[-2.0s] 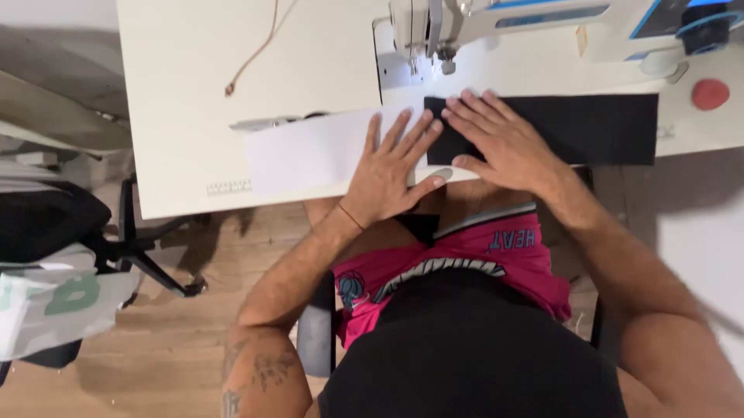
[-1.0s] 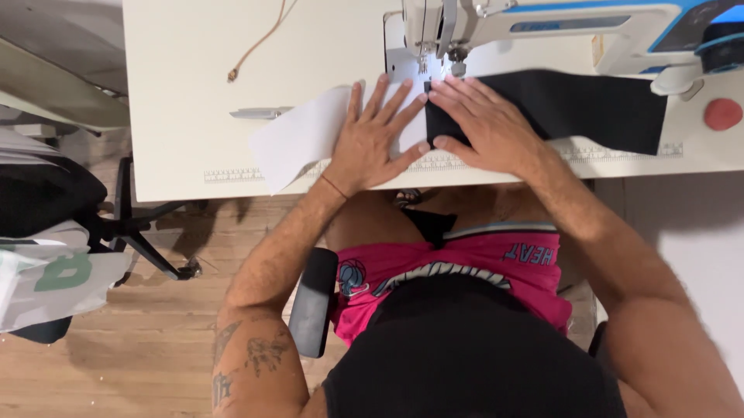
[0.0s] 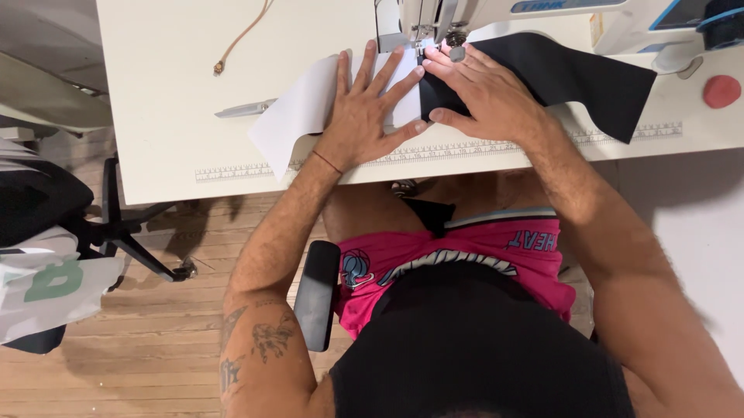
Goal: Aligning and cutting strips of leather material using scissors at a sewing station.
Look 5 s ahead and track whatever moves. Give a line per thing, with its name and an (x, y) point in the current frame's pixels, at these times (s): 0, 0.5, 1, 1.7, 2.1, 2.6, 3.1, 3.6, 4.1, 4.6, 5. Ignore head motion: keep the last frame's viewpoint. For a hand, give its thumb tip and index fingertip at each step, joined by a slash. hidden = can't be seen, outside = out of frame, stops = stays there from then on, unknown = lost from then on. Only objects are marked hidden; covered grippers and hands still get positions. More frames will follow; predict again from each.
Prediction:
black and white joined leather strip: (421, 91) (421, 93) (434, 137) (463, 219) outside (474, 103) (463, 108) (429, 124) (433, 128) (432, 118) (425, 104)
left hand: (424, 125)/(422, 67) (419, 129)/(424, 73) (434, 205)/(428, 123) (382, 226)/(342, 200) (479, 296)/(470, 277) (305, 137)/(277, 105) (444, 150)/(460, 122) (421, 148)/(420, 124) (434, 160)/(441, 112) (430, 138)/(436, 95) (423, 123)/(428, 79)
right hand: (430, 115)/(428, 62) (432, 117)/(432, 62) (442, 186)/(441, 115) (499, 185)/(486, 167) outside (515, 134)/(557, 113) (540, 109)/(514, 138) (531, 115)/(548, 120) (460, 149)/(450, 92) (457, 137)/(447, 83) (452, 120)/(438, 71)

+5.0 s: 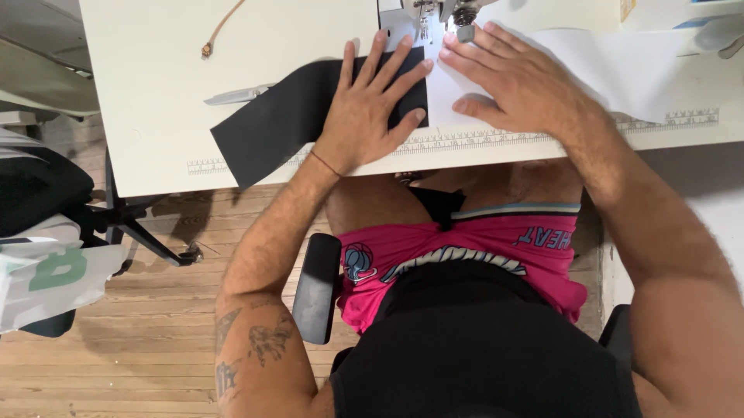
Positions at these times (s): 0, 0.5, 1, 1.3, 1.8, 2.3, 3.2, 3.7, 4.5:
black and white joined leather strip: (427, 88) (423, 71) (423, 69) (423, 68) (421, 75) (423, 80) (420, 63) (421, 60) (420, 56)
left hand: (424, 110)/(431, 60) (420, 91)/(427, 42) (419, 91)/(427, 42) (419, 92)/(429, 44) (410, 98)/(430, 68) (442, 97)/(429, 77) (437, 94)/(432, 66) (437, 95)/(432, 68) (435, 89)/(420, 47)
right hand: (456, 106)/(442, 51) (456, 86)/(442, 33) (455, 86)/(441, 32) (457, 83)/(449, 34) (447, 123)/(442, 77) (453, 123)/(454, 78) (512, 84)/(541, 33) (618, 85)/(668, 34) (449, 96)/(472, 27)

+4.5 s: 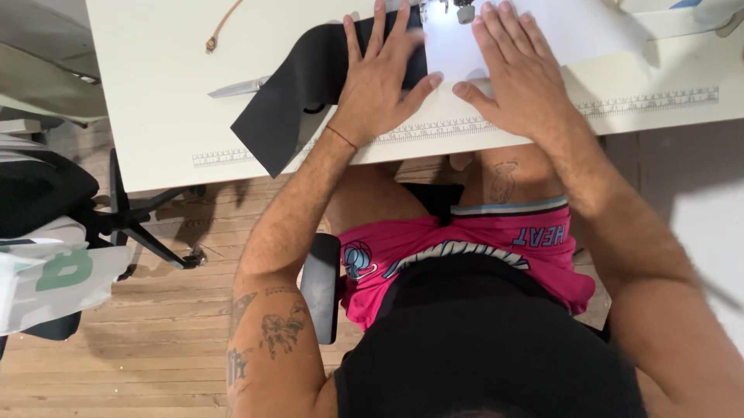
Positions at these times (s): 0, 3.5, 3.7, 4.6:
black and white joined leather strip: (424, 46) outside outside (349, 0)
black-handled scissors: (252, 85) (252, 85) (252, 85) (260, 54)
left hand: (440, 78)/(425, 38) outside (372, 13)/outside (240, 52)/(249, 57)
right hand: (454, 85)/(475, 17) (655, 70)/(654, 60) (554, 104)/(552, 102) (385, 191)/(381, 183)

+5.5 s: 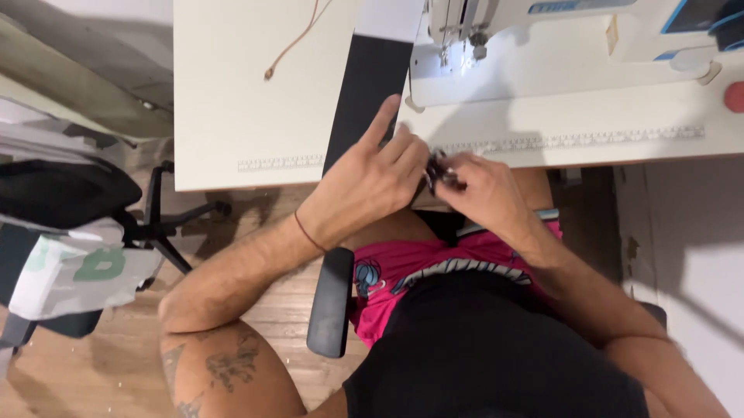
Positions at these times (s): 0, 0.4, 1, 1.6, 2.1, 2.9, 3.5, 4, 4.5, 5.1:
black and white joined leather strip: (382, 38) (392, 37) (365, 78) stops
black-handled scissors: (432, 170) (481, 149) (419, 91) (402, 84) (442, 131) (581, 118) (444, 160) (338, 123) (313, 113) (313, 111)
left hand: (411, 149)/(416, 151) (399, 56)/(405, 19) (395, 75)/(388, 39) (397, 83)/(390, 53) (374, 88)/(349, 66) (332, 175)/(328, 171) (326, 70)/(326, 74) (309, 96)/(310, 99) (308, 97)/(310, 101) (311, 106)/(313, 109)
right hand: (439, 184)/(440, 170) (465, 191)/(479, 203) (421, 103)/(435, 149) (406, 98)/(424, 142) (450, 170)/(464, 183) (591, 155)/(597, 106) (473, 218)/(457, 198) (376, 160)/(372, 162) (352, 131)/(350, 154) (345, 133)/(348, 152)

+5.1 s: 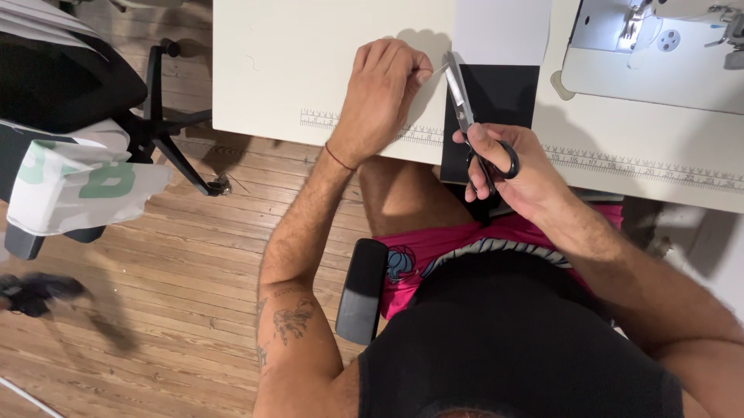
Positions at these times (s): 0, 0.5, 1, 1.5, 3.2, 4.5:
black and white joined leather strip: (496, 65) (496, 65) (486, 123) (407, 230) outside outside
black-handled scissors: (467, 123) (543, 139) outside outside stops
left hand: (422, 71)/(423, 74) (311, 79)/(263, 56) (463, 205)/(453, 189) (405, 317)/(409, 292) outside outside
right hand: (469, 129)/(451, 143) (530, 193)/(531, 135) (737, 162)/outside (500, 353)/(459, 345) outside outside/(489, 411)

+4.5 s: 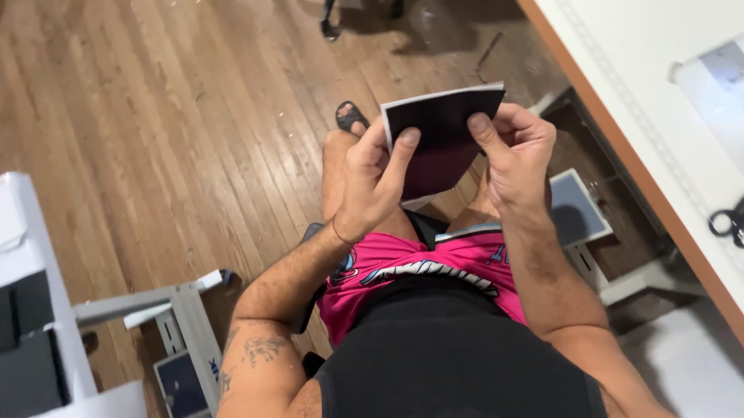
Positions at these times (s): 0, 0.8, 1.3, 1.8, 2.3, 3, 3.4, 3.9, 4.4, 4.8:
black and white joined leather strip: (442, 157) (549, 183) (570, 187) (547, 51) outside outside outside stops
white leather strip: (421, 202) (570, 134) (536, 225) (520, 96) outside outside stops
left hand: (411, 130)/(417, 131) (517, 141)/(532, 154) (562, 140)/(564, 137) outside (655, 2)/outside (668, 11)/outside (667, 11)/outside (666, 9)/outside stops
right hand: (467, 111)/(475, 105) (597, 163)/(601, 159) (618, 174)/(621, 173) (658, 80)/(670, 81) (655, 85)/(643, 96) (688, 82)/(670, 97) (699, 81)/(682, 93) (705, 77)/(707, 93) (706, 78)/(703, 95) (706, 77)/(699, 97)

